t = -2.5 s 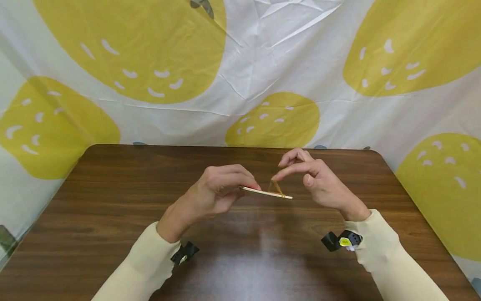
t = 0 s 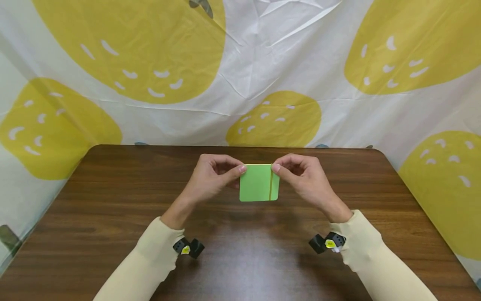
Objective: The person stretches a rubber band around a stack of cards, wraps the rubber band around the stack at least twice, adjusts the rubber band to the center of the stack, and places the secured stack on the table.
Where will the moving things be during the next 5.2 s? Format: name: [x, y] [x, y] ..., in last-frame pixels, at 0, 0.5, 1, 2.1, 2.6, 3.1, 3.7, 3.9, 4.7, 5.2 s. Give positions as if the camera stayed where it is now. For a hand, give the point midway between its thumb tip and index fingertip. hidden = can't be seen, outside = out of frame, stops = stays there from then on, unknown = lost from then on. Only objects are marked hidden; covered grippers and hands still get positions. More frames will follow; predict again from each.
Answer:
left hand: [249, 169] [249, 166] [250, 165] [253, 166] [254, 169] [254, 168] [255, 167] [255, 167] [259, 170] [258, 170]

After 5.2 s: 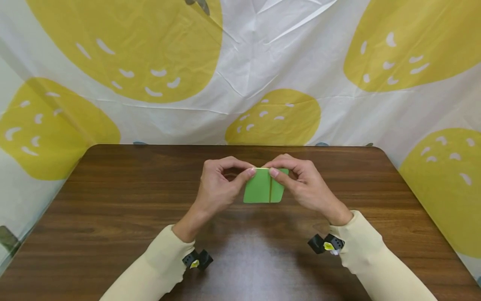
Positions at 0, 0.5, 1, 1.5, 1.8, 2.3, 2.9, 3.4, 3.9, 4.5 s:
stack of green cards: [265, 185] [264, 186] [265, 186] [263, 185] [263, 184] [263, 185] [265, 185] [266, 187] [264, 184] [259, 176]
yellow rubber band: [271, 186] [270, 186] [271, 186] [269, 186] [269, 184] [269, 186] [270, 186] [270, 188] [270, 185] [264, 176]
left hand: [257, 169] [256, 170] [255, 169] [254, 167] [253, 167] [254, 168] [256, 167] [258, 169] [253, 166] [246, 158]

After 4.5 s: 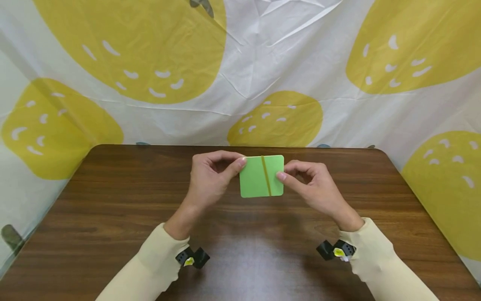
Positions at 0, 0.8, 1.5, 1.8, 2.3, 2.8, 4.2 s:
stack of green cards: [262, 176] [266, 166] [266, 156] [268, 155] [270, 150] [270, 148] [273, 150]
yellow rubber band: [266, 176] [270, 166] [272, 156] [272, 155] [274, 150] stops
left hand: [248, 159] [252, 167] [252, 169] [253, 168] stops

